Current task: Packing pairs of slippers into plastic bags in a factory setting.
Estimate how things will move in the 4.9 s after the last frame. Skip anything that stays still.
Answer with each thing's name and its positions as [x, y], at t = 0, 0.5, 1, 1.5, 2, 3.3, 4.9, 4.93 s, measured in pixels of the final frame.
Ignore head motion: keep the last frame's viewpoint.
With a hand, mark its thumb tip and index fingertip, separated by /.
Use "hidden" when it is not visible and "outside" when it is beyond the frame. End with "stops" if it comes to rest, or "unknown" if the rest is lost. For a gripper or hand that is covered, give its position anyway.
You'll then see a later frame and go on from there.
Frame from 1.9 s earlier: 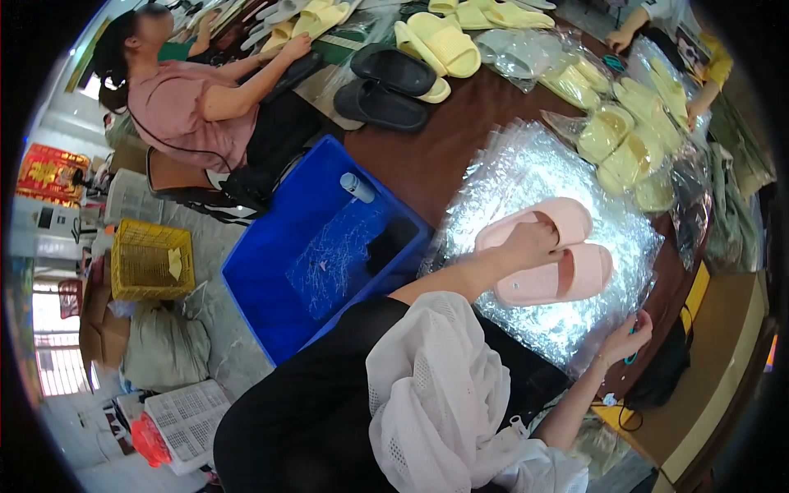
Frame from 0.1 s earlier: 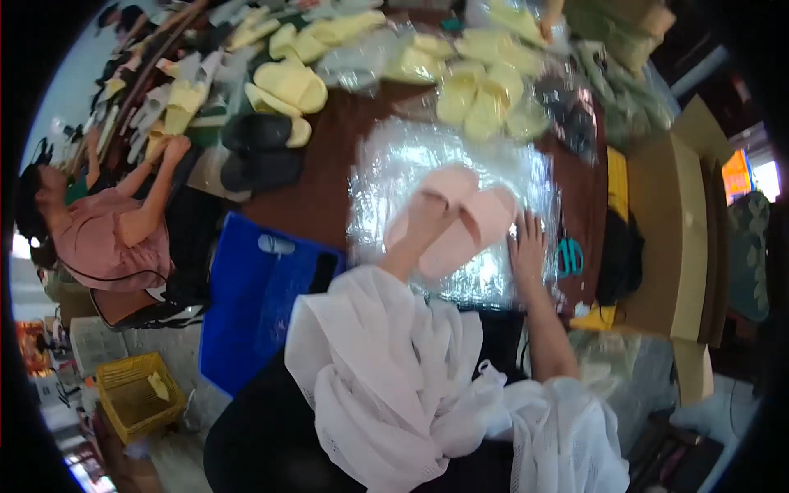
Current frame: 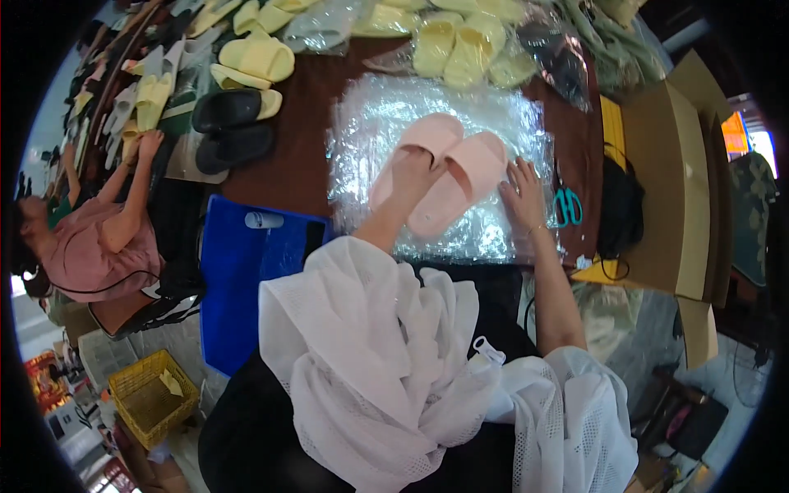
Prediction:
teal-handled scissors: [566, 201] [566, 201] [566, 201] [566, 201] [566, 201] [455, 222] [552, 210] [552, 210]
left hand: [446, 166]/[431, 167] [454, 173]/[437, 167] [453, 175]/[437, 169] [445, 171]/[421, 172] [445, 171]/[422, 169] [423, 187]/[420, 184] [434, 194]/[425, 176] [435, 193]/[426, 176]
right hand: [507, 185]/[514, 164] [434, 228]/[431, 219] [433, 227]/[434, 220] [565, 246]/[564, 246] [582, 271]/[586, 271] [449, 211]/[438, 222] [474, 142]/[473, 138] [480, 138]/[481, 134]

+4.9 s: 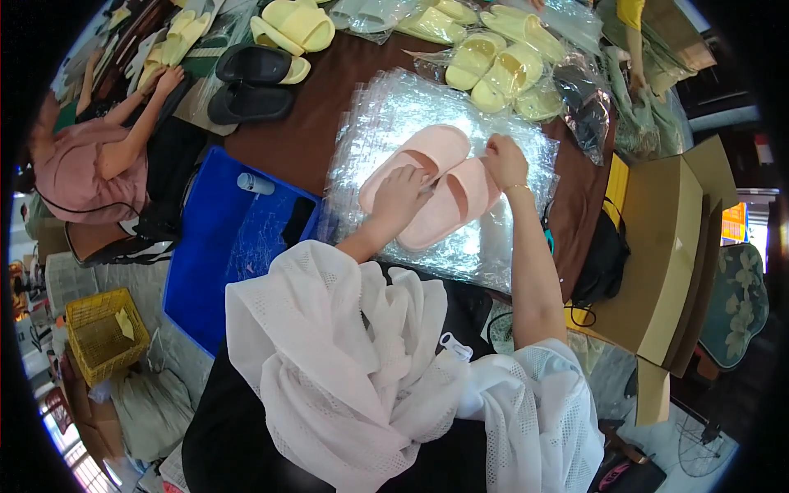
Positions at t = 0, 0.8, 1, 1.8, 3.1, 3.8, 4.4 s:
pink slipper: [414, 163] [420, 166] [421, 171] [408, 154] [267, 23] [275, 38] [275, 38]
pink slipper: [451, 203] [453, 204] [466, 207] [475, 181] [306, 36] [300, 59] [300, 59]
left hand: [432, 195]/[427, 177] [431, 157]/[443, 137] [434, 154]/[461, 137] [394, 153]/[371, 117] [254, 22]/[237, 10] [357, 217]/[361, 201] [246, 259]/[247, 259]
right hand: [490, 155]/[491, 151] [498, 179]/[498, 181] [514, 183]/[511, 187] [495, 198]/[492, 197] [478, 213]/[476, 208] [368, 221]/[361, 201] [403, 218]/[398, 207]

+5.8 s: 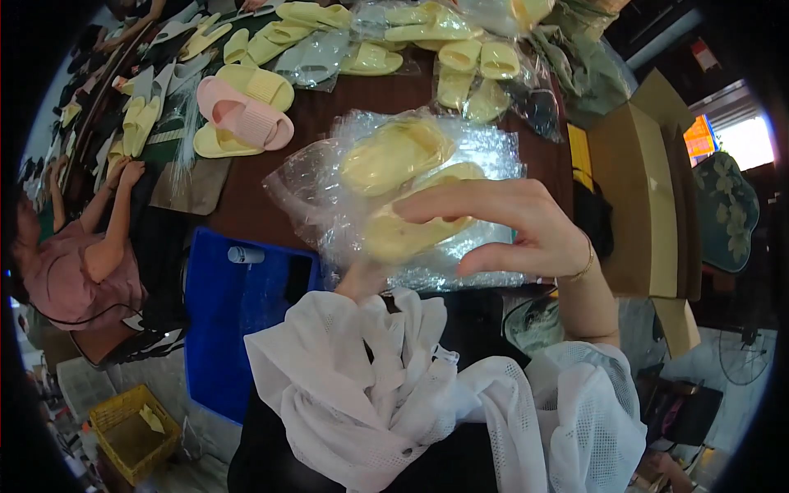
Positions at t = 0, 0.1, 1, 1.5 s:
pair of yellow slippers: [409, 185] [412, 200] [424, 210] [396, 214]
clear plastic bag: [376, 191] [374, 207] [392, 214] [400, 222]
left hand: [363, 224]/[382, 212] [345, 243]/[363, 231] [393, 226]/[401, 213] [391, 217]/[399, 206]
right hand: [471, 205]/[447, 182] [515, 178]/[498, 162] [486, 201]/[488, 205] [499, 211]/[501, 216]

